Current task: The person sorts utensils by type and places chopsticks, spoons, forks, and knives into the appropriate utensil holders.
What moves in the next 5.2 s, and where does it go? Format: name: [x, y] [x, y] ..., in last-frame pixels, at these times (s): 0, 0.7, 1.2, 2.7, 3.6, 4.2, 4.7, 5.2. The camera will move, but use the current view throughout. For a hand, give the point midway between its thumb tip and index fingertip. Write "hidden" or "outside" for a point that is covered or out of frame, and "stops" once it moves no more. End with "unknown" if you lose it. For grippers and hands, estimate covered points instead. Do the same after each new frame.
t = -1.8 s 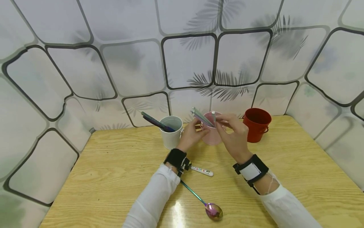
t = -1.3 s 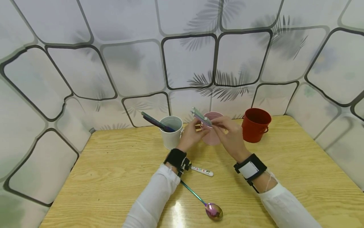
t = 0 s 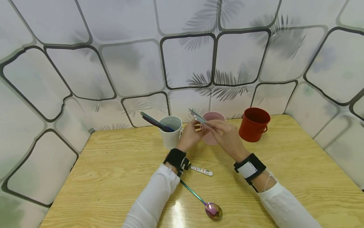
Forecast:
left hand: [206, 126] [205, 126] [206, 126] [206, 126] [203, 140] [205, 147] [203, 162] [201, 165]
right hand: [206, 127] [205, 127] [228, 111] [258, 119] stops

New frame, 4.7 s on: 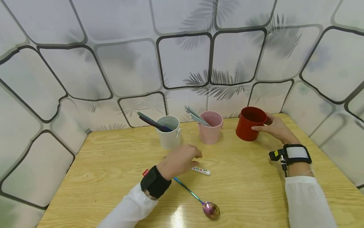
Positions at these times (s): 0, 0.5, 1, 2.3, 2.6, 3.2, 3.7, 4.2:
spoon with white patterned handle: [195, 168] [195, 168] [197, 170] [198, 170] [198, 169] [217, 164] [240, 138] [248, 100]
left hand: [200, 161] [199, 165] [196, 166] [195, 169] [197, 168] [216, 165] [239, 141] [248, 104]

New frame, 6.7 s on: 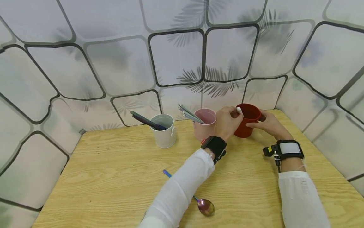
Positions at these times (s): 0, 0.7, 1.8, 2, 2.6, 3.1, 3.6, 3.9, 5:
iridescent long spoon: [195, 198] [195, 198] [195, 198] [195, 198] [193, 197] [194, 192] [197, 190] [197, 190] [220, 120]
left hand: [240, 114] [243, 127] [200, 187] [198, 196] [195, 200] [200, 195] [204, 194] [204, 194] [223, 125]

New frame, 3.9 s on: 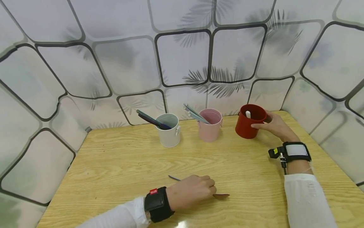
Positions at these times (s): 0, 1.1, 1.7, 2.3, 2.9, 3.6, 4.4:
iridescent long spoon: [202, 190] [226, 121] [236, 99] [243, 107] [244, 112] stops
left hand: [209, 194] [229, 126] [236, 96] [245, 106] [246, 114] [244, 119] [228, 147]

